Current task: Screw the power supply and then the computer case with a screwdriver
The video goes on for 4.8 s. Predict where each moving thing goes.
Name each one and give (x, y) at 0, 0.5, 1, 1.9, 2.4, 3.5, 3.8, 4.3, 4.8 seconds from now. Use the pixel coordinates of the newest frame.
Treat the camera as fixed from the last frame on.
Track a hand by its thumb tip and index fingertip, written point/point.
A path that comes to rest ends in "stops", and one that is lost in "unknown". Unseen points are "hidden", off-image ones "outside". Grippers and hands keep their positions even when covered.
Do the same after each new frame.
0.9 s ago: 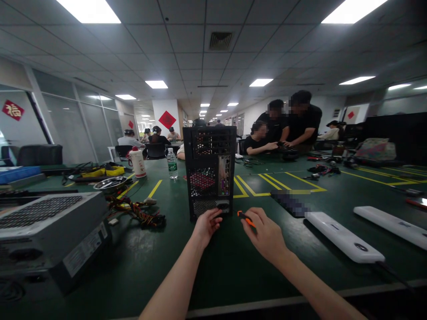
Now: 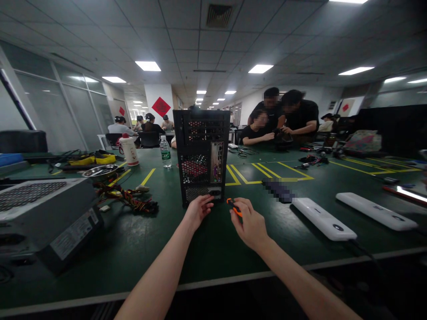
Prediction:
left hand: (207, 197)/(210, 196) (207, 197)/(210, 196) (208, 197)/(211, 196) (209, 197)/(211, 196) (208, 197)/(211, 196) (208, 197)/(211, 196) (209, 197)/(211, 196) (211, 199)/(210, 203) (210, 198)/(206, 207)

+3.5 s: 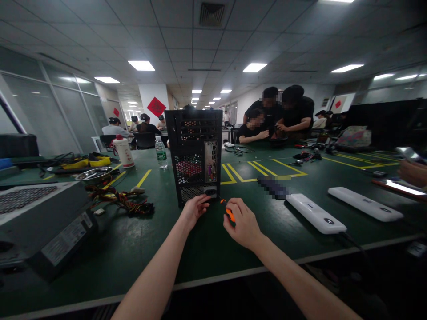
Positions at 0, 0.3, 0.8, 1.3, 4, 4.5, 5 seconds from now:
left hand: (203, 196)/(206, 195) (204, 196)/(206, 195) (206, 198)/(205, 202) (206, 197)/(202, 206) unknown

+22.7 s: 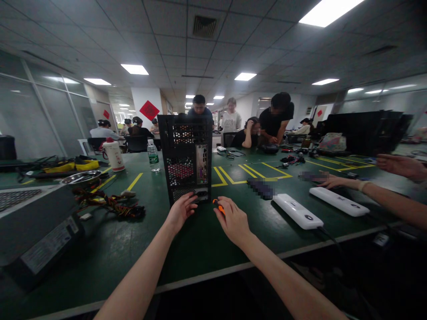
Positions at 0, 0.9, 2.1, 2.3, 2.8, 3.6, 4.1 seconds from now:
left hand: (189, 198)/(193, 193) (189, 197)/(193, 193) (190, 198)/(193, 194) (191, 198)/(192, 195) (189, 209)/(190, 208) (189, 213)/(190, 211) (190, 212)/(190, 213)
right hand: (218, 210)/(217, 203) (218, 214)/(213, 211) (220, 213)/(218, 210) (219, 214)/(217, 212) (223, 209)/(222, 207) stops

